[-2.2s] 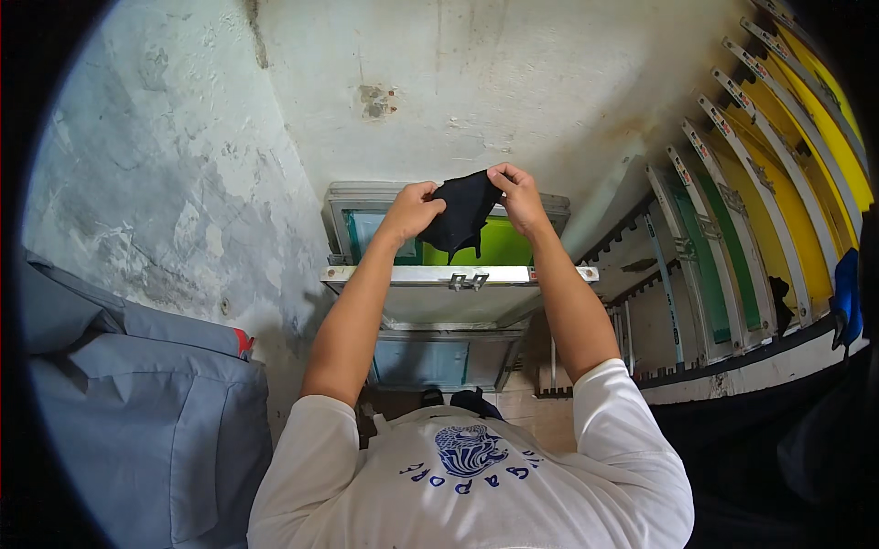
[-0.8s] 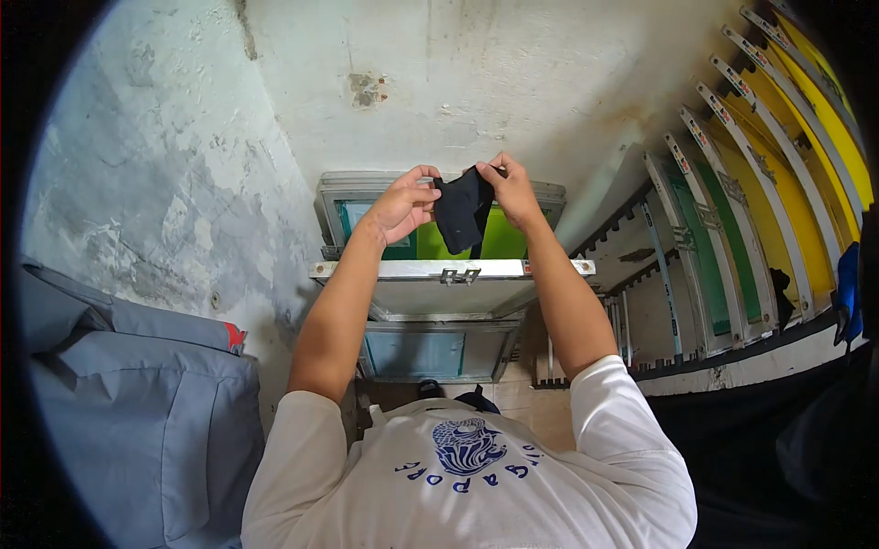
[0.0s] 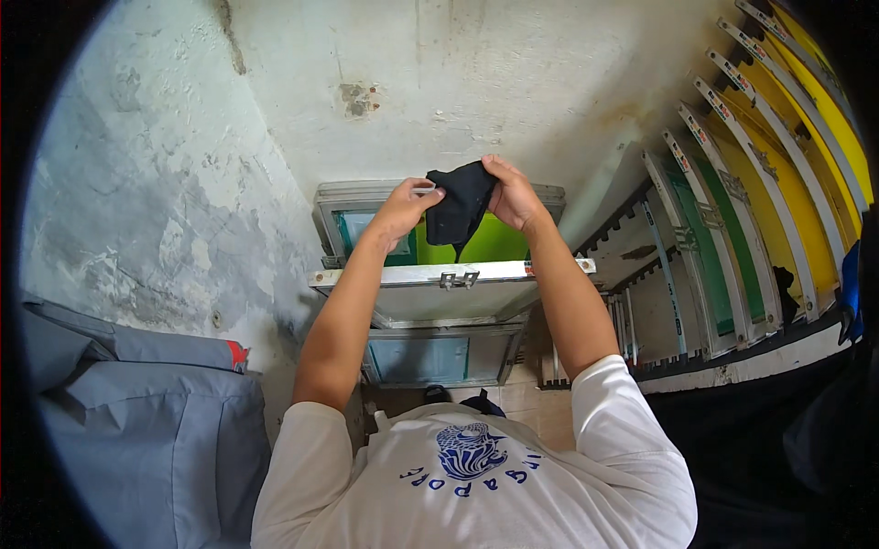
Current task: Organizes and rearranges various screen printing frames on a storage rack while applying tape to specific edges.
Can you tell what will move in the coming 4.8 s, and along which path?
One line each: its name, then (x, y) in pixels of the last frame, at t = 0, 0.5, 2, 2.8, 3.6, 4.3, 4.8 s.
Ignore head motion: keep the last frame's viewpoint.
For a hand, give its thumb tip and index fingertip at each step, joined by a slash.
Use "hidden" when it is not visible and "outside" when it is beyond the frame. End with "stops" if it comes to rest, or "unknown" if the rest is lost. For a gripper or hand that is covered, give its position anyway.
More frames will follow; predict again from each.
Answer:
black cloth: (459, 205) (434, 193) (441, 209) (466, 198) (461, 196) (464, 188) (453, 192)
left hand: (441, 199)/(431, 187) (424, 166)/(423, 167) (431, 179)/(429, 168) (427, 174)/(430, 172) (444, 198)/(444, 180) (450, 186)/(443, 173) (438, 182)/(435, 169)
right hand: (482, 156)/(479, 167) (467, 162)/(467, 184) (459, 176)/(448, 188) (480, 159)/(480, 163) (475, 155)/(470, 158) (485, 141)/(475, 147) (469, 178)/(465, 157)

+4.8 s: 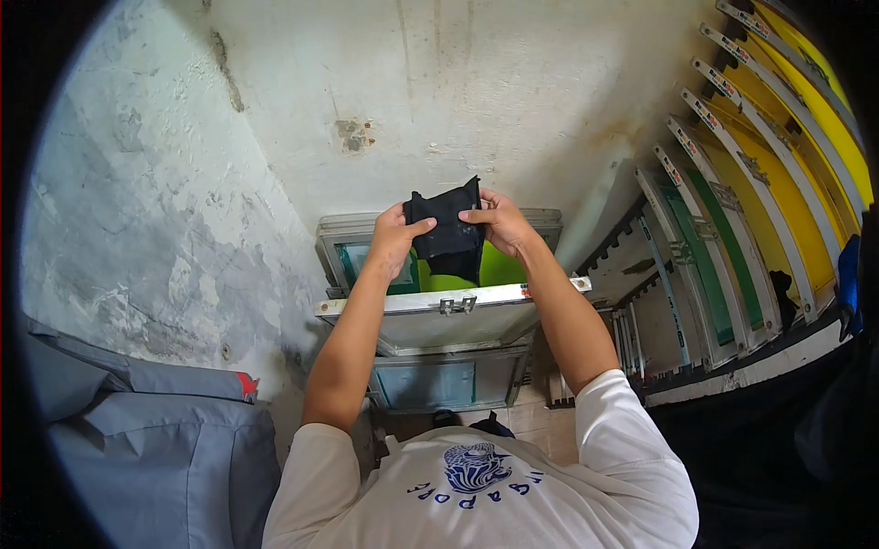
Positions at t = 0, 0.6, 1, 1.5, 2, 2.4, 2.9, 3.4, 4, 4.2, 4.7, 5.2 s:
left hand: (432, 220)/(429, 207) (410, 234)/(423, 223) (407, 243)/(418, 239) (441, 236)/(421, 209) (428, 221)/(422, 210) (425, 227)/(429, 219) (416, 233)/(428, 236) (431, 220)/(413, 183) (430, 233)/(424, 222) (433, 236)/(426, 218) (419, 241)/(422, 229) (428, 212)/(434, 200)
right hand: (461, 215)/(458, 194) (473, 209)/(474, 210) (452, 239)/(449, 224) (458, 226)/(467, 200) (460, 224)/(461, 210) (474, 218)/(474, 211) (478, 216)/(477, 208) (456, 218)/(455, 195) (470, 229)/(473, 219) (478, 228)/(480, 215) (481, 227)/(475, 214) (477, 202)/(480, 191)

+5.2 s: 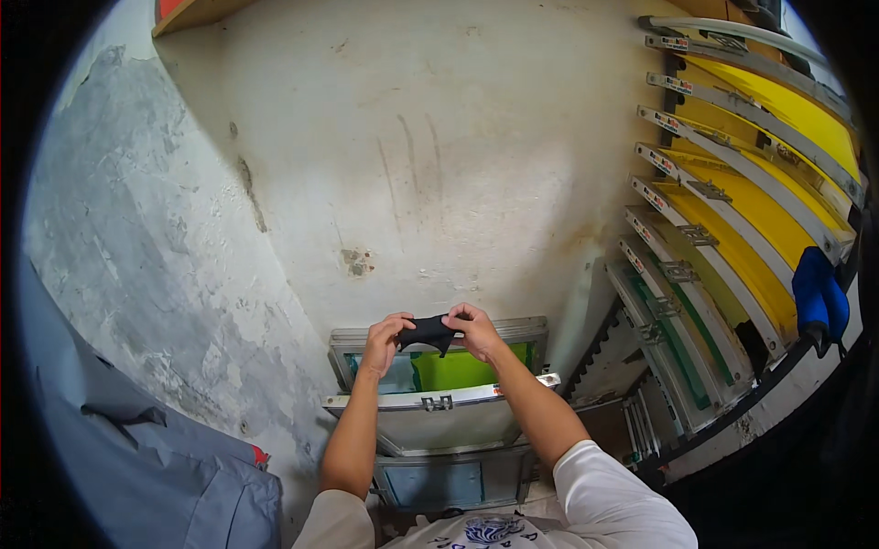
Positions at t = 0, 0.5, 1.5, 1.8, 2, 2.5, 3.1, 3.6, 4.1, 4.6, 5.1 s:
black cloth: (427, 332) (420, 317) (417, 345) (423, 343) (423, 340) (461, 320) (445, 377) (449, 377) (512, 371) (469, 387) (470, 387)
left hand: (404, 329)/(408, 321) (408, 323)/(404, 308) (395, 349)/(406, 341) (401, 346)/(408, 324) (415, 344)/(410, 320) (410, 341)/(405, 331) (421, 377)/(416, 364) (434, 406)/(428, 385) (433, 405)/(427, 383) (429, 414)/(424, 392) (433, 415)/(428, 394)
right hand: (443, 321)/(445, 312) (439, 310)/(441, 303) (425, 332)/(422, 323) (426, 345)/(427, 344) (429, 343)/(429, 341) (468, 346)/(462, 322) (437, 406)/(451, 371) (438, 416)/(454, 377) (516, 390)/(523, 373) (470, 416)/(476, 389) unknown

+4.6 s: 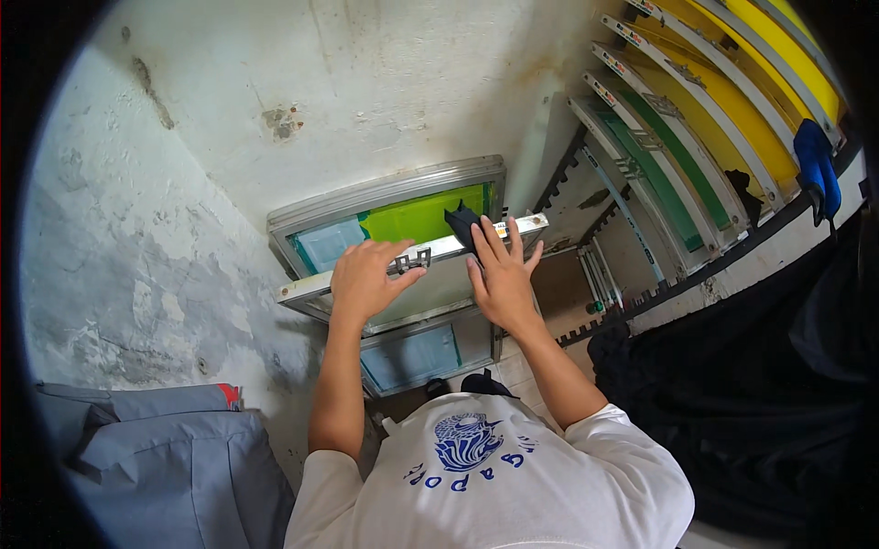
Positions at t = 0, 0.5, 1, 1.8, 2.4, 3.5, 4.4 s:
black cloth: (466, 226) (466, 226) (466, 226) (442, 228) (532, 198) (565, 196) (557, 212)
aluminum screen frame with pale mesh and metal bracket: (419, 287) (424, 287) (415, 284) (428, 273) (451, 246) (495, 258) (492, 276)
left hand: (423, 272)/(408, 245) (428, 271)/(414, 246) (422, 272)/(408, 247) (428, 266)/(414, 240) (438, 240)/(423, 213) (466, 255)/(453, 231) (466, 271)/(451, 247)

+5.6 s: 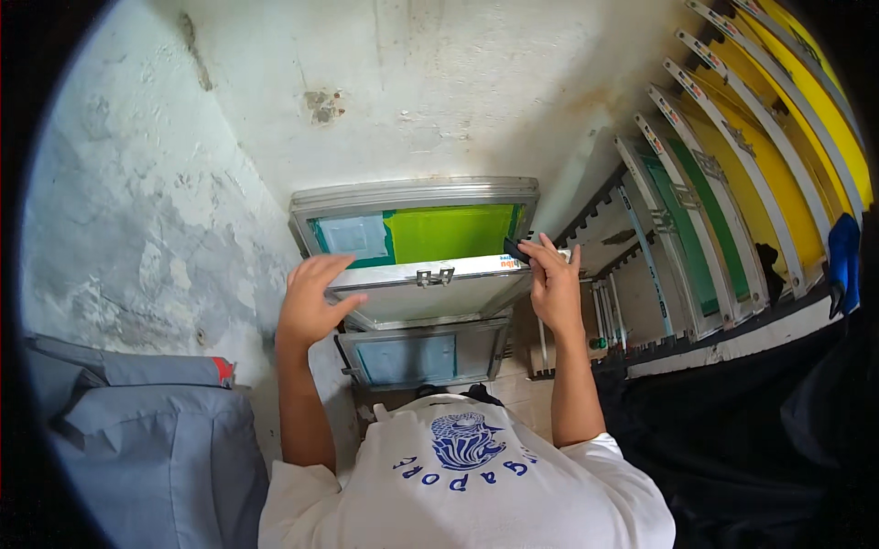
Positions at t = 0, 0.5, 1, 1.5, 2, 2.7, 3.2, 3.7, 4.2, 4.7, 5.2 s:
black cloth: (518, 250) (447, 256) (445, 255) (473, 248) (442, 245) (525, 238) (576, 257) (554, 264) (531, 265) (465, 258) (493, 225)
aluminum screen frame with pale mesh and metal bracket: (434, 296) (425, 294) (434, 291) (431, 289) (457, 283) (487, 287) (487, 307) (432, 321) (417, 300) (401, 292) (443, 270)
left hand: (362, 302)/(354, 260) (366, 283)/(364, 255) (365, 281)/(363, 254) (364, 279)/(360, 252) (383, 273)/(377, 246) (402, 273)/(399, 245) (399, 302)/(390, 277) (380, 303)/(370, 274) (364, 293)/(356, 261) (358, 280)/(352, 255) (376, 258)/(370, 228)
right hand: (537, 262)/(523, 246) (450, 261)/(432, 252) (465, 261)/(442, 260) (493, 253)/(476, 251) (449, 235)/(456, 246) (539, 264)/(525, 239) (583, 276)/(581, 257) (560, 282)/(556, 262) (512, 286)/(528, 266) (468, 285)/(468, 256) (487, 262)/(480, 228)

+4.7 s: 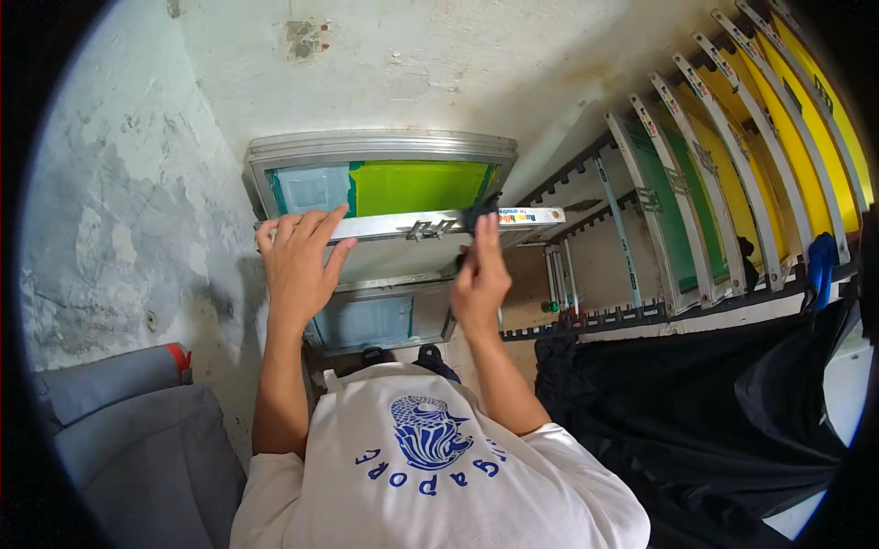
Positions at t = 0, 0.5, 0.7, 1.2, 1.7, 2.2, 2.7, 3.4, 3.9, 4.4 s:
black cloth: (479, 217) (516, 181) (596, 189) (606, 188) (516, 194) (596, 203) (582, 198) (583, 217) (618, 235) (570, 246)
aluminum screen frame with pale mesh and metal bracket: (405, 257) (453, 231) (472, 231) (523, 230) (462, 237) (475, 241) (507, 236) (501, 259) (510, 257) (494, 253)
left hand: (349, 243)/(341, 211) (377, 215)/(368, 176) (385, 208)/(375, 168) (441, 140)/(421, 155) (457, 167)/(440, 166) (463, 193)/(444, 189) (484, 184)/(467, 175) (475, 194)/(460, 189) stops
right hand: (479, 248)/(484, 215) (507, 223)/(503, 184) (577, 218)/(583, 186) (598, 214)/(602, 187) (511, 227)/(497, 189) (575, 220)/(579, 195) (562, 229)/(563, 194) (566, 255)/(569, 216) (610, 260)/(632, 227) (566, 251)/(590, 227)

